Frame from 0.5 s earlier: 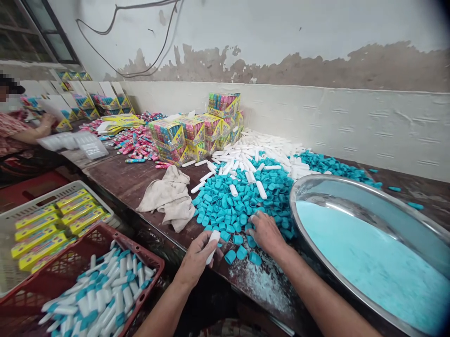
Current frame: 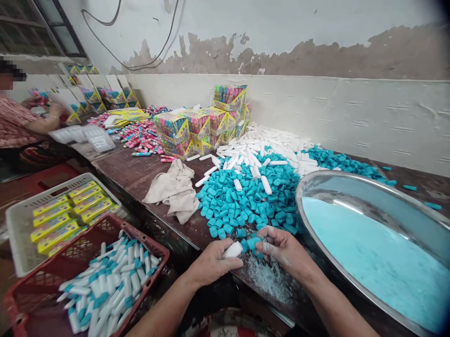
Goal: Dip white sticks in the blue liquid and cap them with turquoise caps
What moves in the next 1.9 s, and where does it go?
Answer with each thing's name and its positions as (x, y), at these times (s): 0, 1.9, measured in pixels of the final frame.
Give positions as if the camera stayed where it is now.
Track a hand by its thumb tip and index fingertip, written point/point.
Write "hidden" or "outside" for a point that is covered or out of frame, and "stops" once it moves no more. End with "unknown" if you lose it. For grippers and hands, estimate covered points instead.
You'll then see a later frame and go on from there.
white plastic stick: (231, 251) (214, 258)
turquoise cap: (257, 244) (224, 251)
left hand: (243, 263)/(235, 261) (221, 259)/(217, 261)
right hand: (255, 243)/(258, 243) (244, 255)/(239, 254)

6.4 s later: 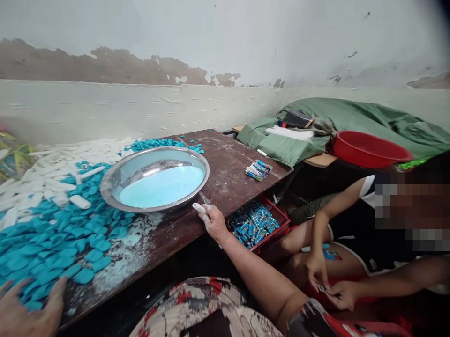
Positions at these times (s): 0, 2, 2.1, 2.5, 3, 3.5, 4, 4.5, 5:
steel basin: (156, 178) (167, 183) (171, 183) (166, 181) (162, 185) (160, 185) (168, 180) stops
white plastic stick: (200, 211) (189, 159) (198, 155) (199, 155) (190, 150) (187, 144) (198, 154) (170, 186) (170, 190)
right hand: (200, 214)/(197, 207) (192, 161)/(191, 159) (200, 158)/(200, 157) (199, 156)/(201, 156) (193, 148)/(194, 145) (192, 145)/(192, 144) (200, 155)/(201, 156) (176, 182)/(173, 184) (174, 181)/(174, 188)

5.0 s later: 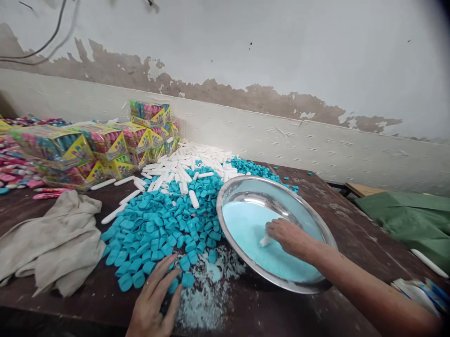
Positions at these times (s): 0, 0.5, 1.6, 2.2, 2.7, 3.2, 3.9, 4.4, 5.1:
white plastic stick: (266, 240) (259, 242) (258, 241) (268, 236) (271, 227) (217, 218) (142, 278) (133, 278) (145, 284)
left hand: (176, 287)/(183, 270) (176, 287)/(183, 271) (176, 286)/(182, 271) (252, 252)/(252, 242) (270, 237)/(271, 233) (221, 223)/(220, 220) (146, 277)/(153, 269) (136, 278)/(145, 269) (148, 287)/(156, 279)
right hand: (277, 234)/(272, 240) (266, 243)/(264, 251) (268, 242)/(266, 249) (277, 246)/(273, 247) (286, 246)/(268, 224) unknown

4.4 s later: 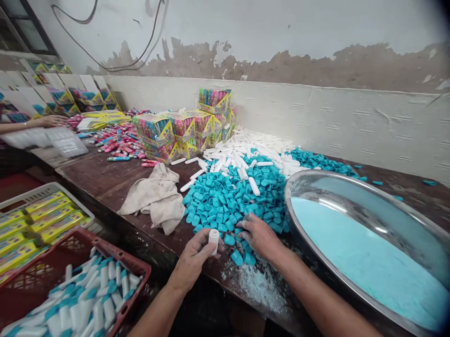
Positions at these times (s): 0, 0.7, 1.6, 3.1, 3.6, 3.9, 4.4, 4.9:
steel basin: (373, 248) (373, 248) (373, 248) (373, 248) (373, 248) (373, 248) (373, 248) (384, 251)
white plastic stick: (213, 241) (223, 250) (255, 279) hidden hidden hidden hidden hidden
turquoise cap: hidden (251, 221) (271, 272) hidden hidden hidden hidden hidden
white plastic stick: (188, 185) (188, 185) (188, 185) (188, 185) (195, 175) (197, 174) (301, 275) (351, 257)
left hand: (217, 241)/(220, 237) (226, 252)/(230, 249) (268, 295)/(257, 287) (180, 199)/(181, 199) (197, 176)/(193, 180) (201, 176)/(198, 178) (335, 311)/(334, 302) (331, 245)/(313, 239)
right hand: (244, 227)/(240, 223) (251, 229)/(246, 221) (271, 271)/(269, 273) unknown

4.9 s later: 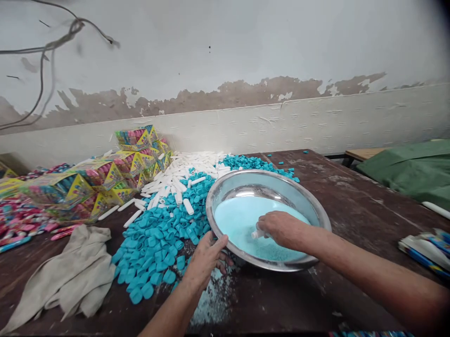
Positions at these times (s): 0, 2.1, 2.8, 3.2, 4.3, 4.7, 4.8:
white plastic stick: (258, 232) (253, 225) (252, 220) (181, 232) (144, 286) (148, 288) (155, 285)
turquoise cap: hidden hidden hidden hidden (180, 262) (174, 273) (170, 272)
left hand: (228, 235)/(226, 234) (224, 233)/(212, 227) (252, 224)/(263, 223) (189, 236)/(193, 234) (152, 285)/(160, 280) (155, 288)/(162, 286) (159, 292)/(163, 296)
right hand: (267, 231)/(266, 236) (259, 230)/(259, 230) (277, 232)/(272, 230) (259, 248)/(251, 237) (183, 264)/(178, 260) (176, 269)/(173, 270) (170, 269)/(169, 273)

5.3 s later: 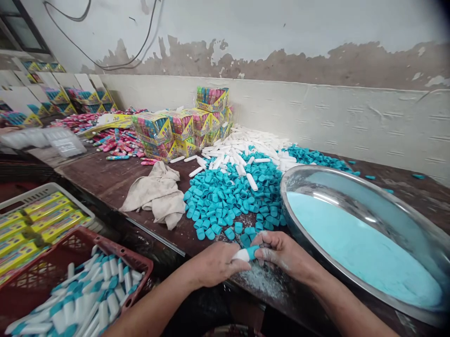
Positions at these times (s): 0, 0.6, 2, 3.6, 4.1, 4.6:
white plastic stick: (240, 256) (240, 251) (227, 253) hidden hidden hidden
turquoise cap: (253, 252) (250, 247) (239, 253) hidden hidden hidden
white plastic stick: (251, 182) (251, 182) (251, 182) (251, 182) (249, 182) (293, 274)
left hand: (250, 265)/(239, 267) (240, 255)/(240, 259) (232, 261)/(224, 258) (244, 185)/(242, 179) (252, 188)/(251, 184) (316, 287)/(300, 261)
right hand: (253, 253)/(259, 257) (252, 249)/(255, 249) (264, 261)/(270, 263) (272, 270)/(262, 258) (283, 271)/(271, 258) (338, 306)/(313, 279)

